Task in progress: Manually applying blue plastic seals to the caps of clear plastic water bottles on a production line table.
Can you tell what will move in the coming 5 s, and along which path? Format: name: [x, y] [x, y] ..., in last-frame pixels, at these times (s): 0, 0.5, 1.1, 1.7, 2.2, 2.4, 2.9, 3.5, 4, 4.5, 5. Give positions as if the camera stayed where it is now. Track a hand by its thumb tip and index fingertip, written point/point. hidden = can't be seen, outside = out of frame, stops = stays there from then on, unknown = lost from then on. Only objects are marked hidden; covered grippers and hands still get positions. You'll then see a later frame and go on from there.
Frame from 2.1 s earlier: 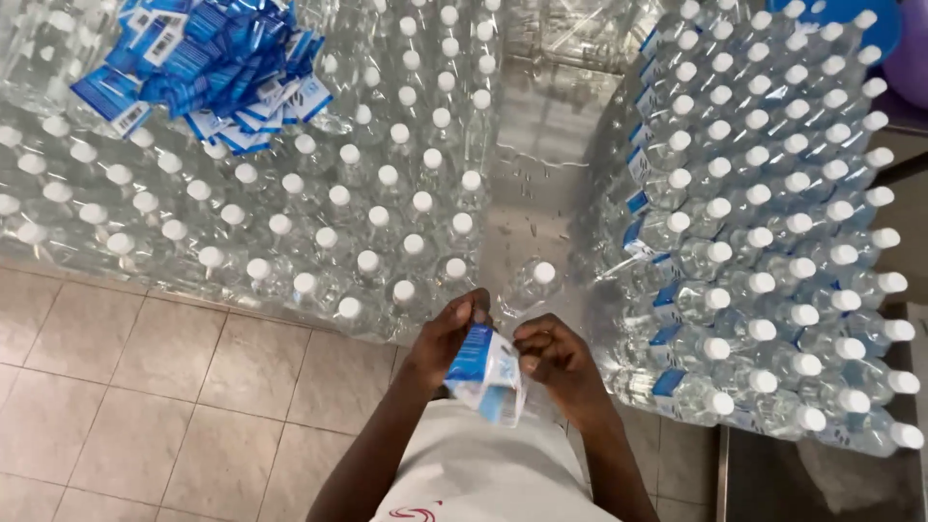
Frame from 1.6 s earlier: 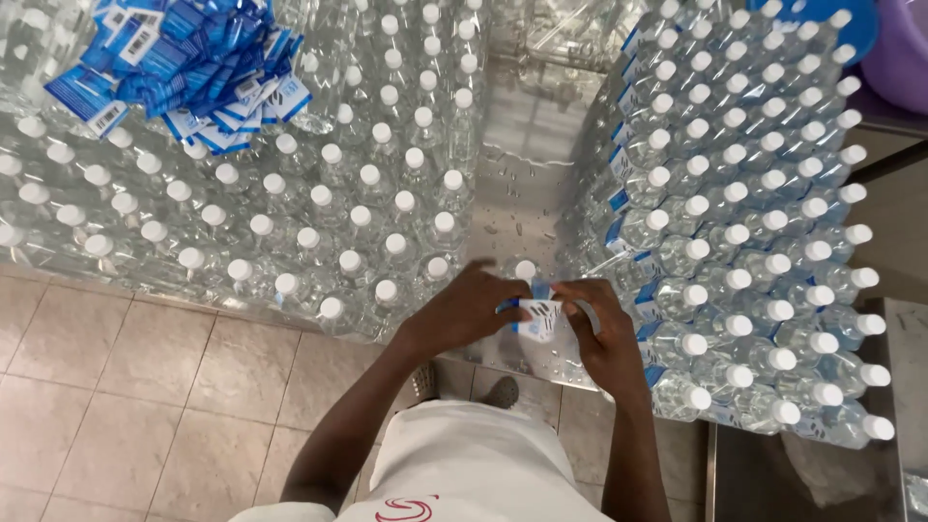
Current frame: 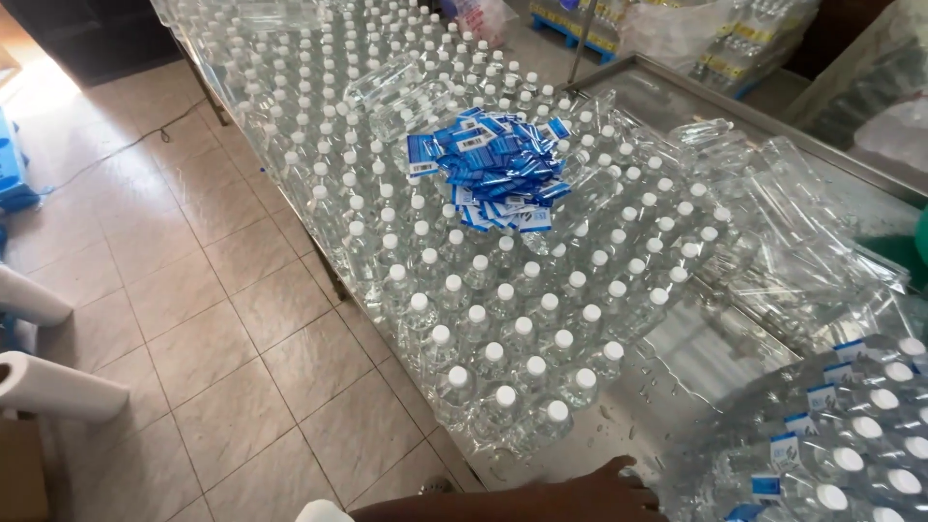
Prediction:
blue and white label sleeve: hidden [656, 497] [634, 517] [638, 500] [646, 500] [650, 511] [650, 514] [642, 516] [647, 514] [633, 507] [644, 514]
clear water bottle with white cap: hidden [652, 499] [631, 516] [632, 507] [635, 510] [638, 517] outside [640, 519] [643, 516] [627, 512] [639, 517]
left hand: outside/[666, 521] outside [633, 503]/[643, 491] [627, 481]/[641, 462] [623, 490]/[650, 466] [635, 499]/[657, 478] [610, 514]/[639, 482] [617, 499]/[643, 479] [609, 498]/[647, 474] [596, 482]/[627, 476] [632, 491]/[640, 484]

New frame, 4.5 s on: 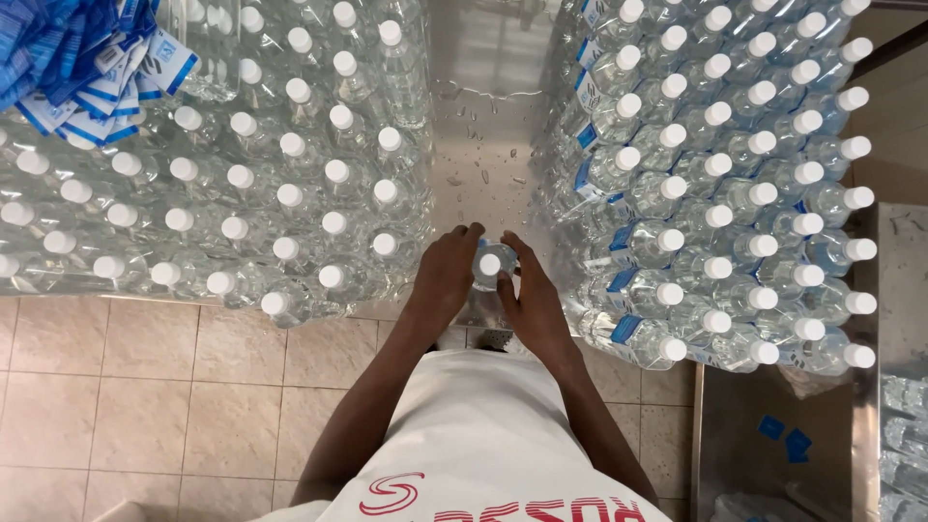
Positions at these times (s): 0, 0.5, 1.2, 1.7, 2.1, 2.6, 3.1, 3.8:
left hand: [461, 264]/[480, 236] [481, 253]/[489, 237] [481, 268]/[484, 228] [488, 281]/[480, 229] [477, 257]/[476, 229] [475, 261]/[483, 227] [476, 250]/[483, 227] [480, 250]/[490, 231]
right hand: [503, 271]/[509, 230] [515, 272]/[523, 235] [521, 267]/[516, 232] [505, 277]/[513, 240] [510, 270]/[513, 236] [512, 260]/[519, 225] [516, 250]/[514, 226] [521, 248]/[519, 230]

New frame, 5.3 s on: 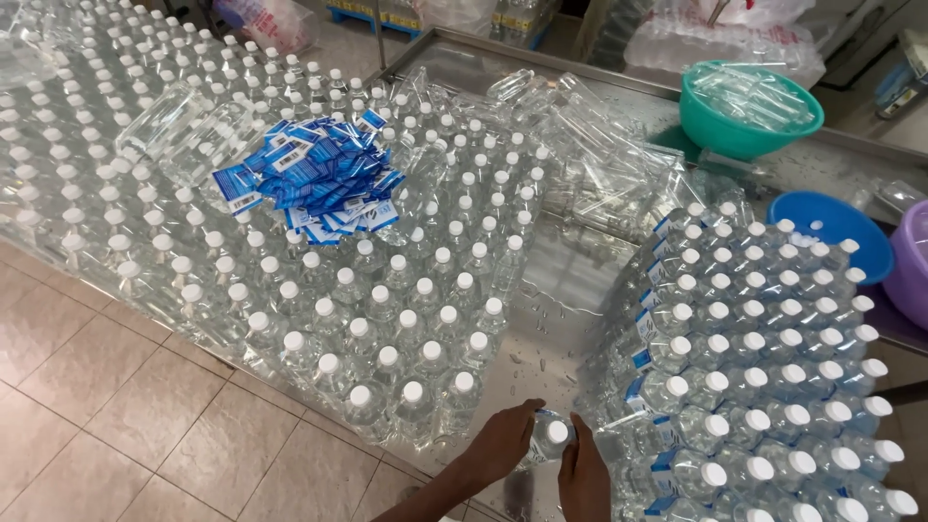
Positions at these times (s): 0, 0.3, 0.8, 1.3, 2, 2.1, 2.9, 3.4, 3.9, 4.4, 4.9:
left hand: [531, 417]/[544, 403] [535, 418]/[545, 403] [537, 446]/[544, 406] [533, 428]/[542, 407] [533, 419]/[543, 405] [535, 419]/[544, 407] [530, 435]/[558, 407] [539, 418]/[547, 410] [532, 411]/[544, 405] [530, 431]/[541, 404] [528, 426]/[537, 405]
right hand: [570, 442]/[574, 414] [573, 436]/[573, 412] [566, 448]/[573, 418] [568, 450]/[575, 424] [573, 438]/[577, 418] [573, 440]/[579, 418] [571, 431]/[566, 416] [543, 431]/[558, 415] [541, 434]/[571, 414] [542, 444]/[570, 414] [546, 446]/[576, 419]

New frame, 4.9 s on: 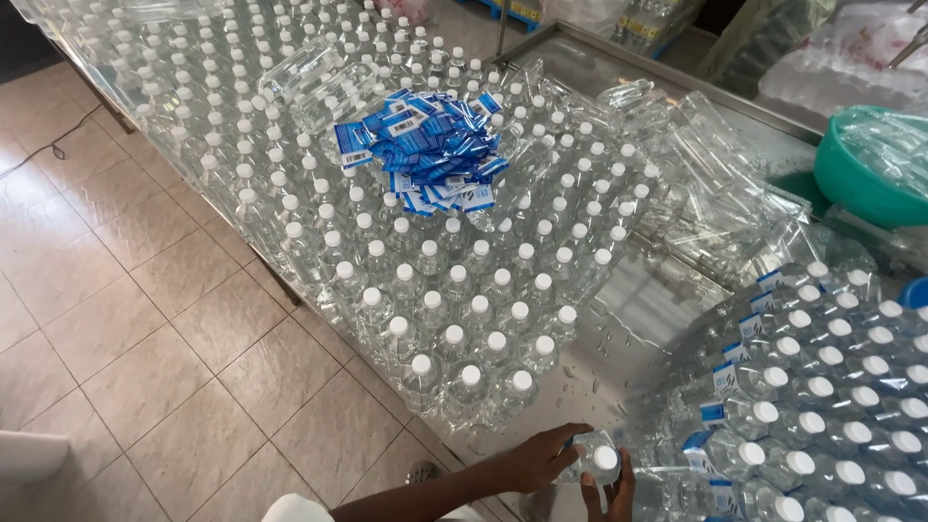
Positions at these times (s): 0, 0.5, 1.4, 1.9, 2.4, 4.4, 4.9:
blue and white label sleeve: [583, 460] [583, 462] [585, 460] [582, 464] [576, 460] [560, 453] [562, 451]
left hand: [582, 447]/[592, 429] [571, 472]/[583, 429] [595, 486]/[595, 428] [595, 489]/[601, 433] [593, 494]/[596, 424] [556, 443]/[567, 433] [557, 446]/[561, 442]
right hand: [588, 472]/[625, 454] [604, 485]/[621, 460] [621, 470]/[629, 455] [617, 482]/[617, 449] [611, 479]/[622, 452] unknown

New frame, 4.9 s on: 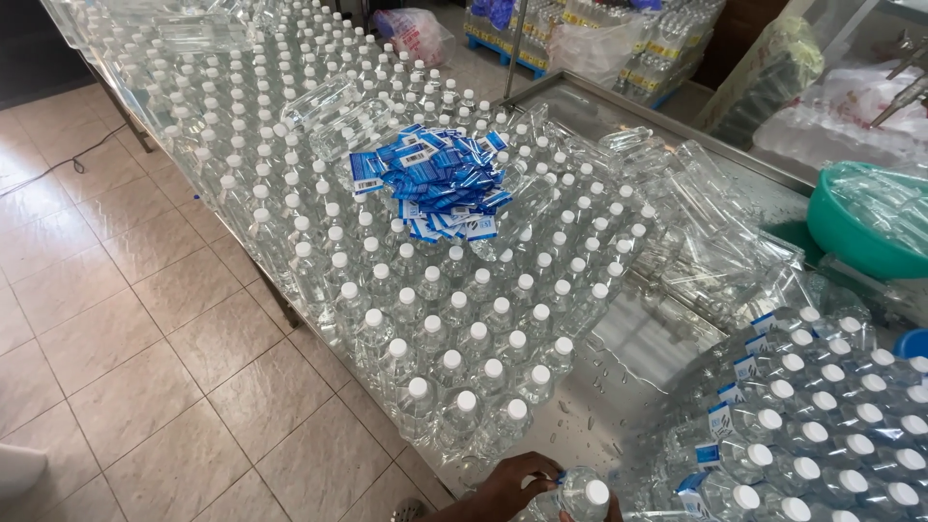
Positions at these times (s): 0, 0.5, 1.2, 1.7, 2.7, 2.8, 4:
blue and white label sleeve: [558, 487] [563, 487] [564, 488] [560, 495] [648, 521] [648, 521] outside
clear water bottle with white cap: [573, 497] [576, 495] [574, 496] [575, 499] outside outside outside
left hand: [554, 481]/[558, 478] [556, 477]/[561, 479] [553, 478]/[559, 471] [553, 517]/[555, 471] outside/[650, 505] outside/[649, 507] outside/[651, 511]

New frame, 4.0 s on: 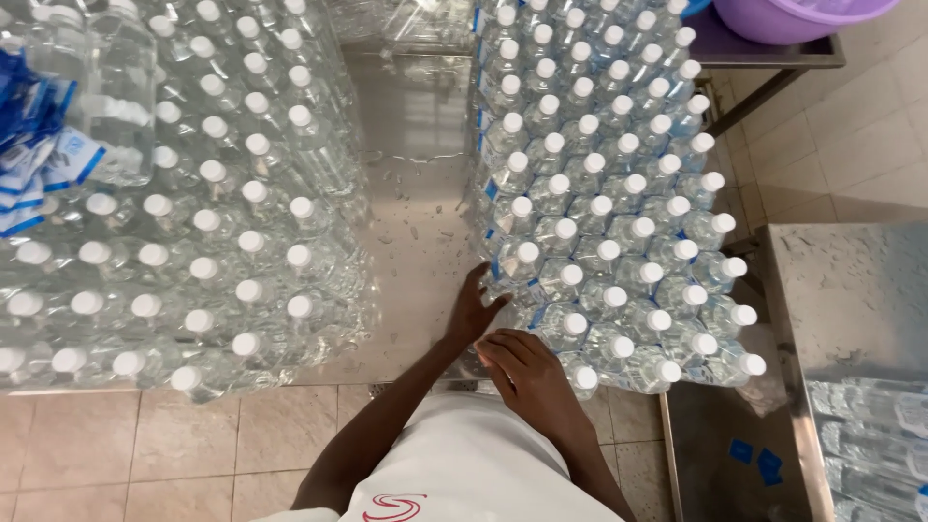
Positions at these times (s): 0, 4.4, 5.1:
blue and white label sleeve: [496, 271] hidden [468, 240]
clear water bottle with white cap: [512, 267] hidden [478, 233]
clear water bottle with white cap: [315, 315] hidden [375, 301]
left hand: [510, 295]/[487, 263] outside [2, 171]/outside

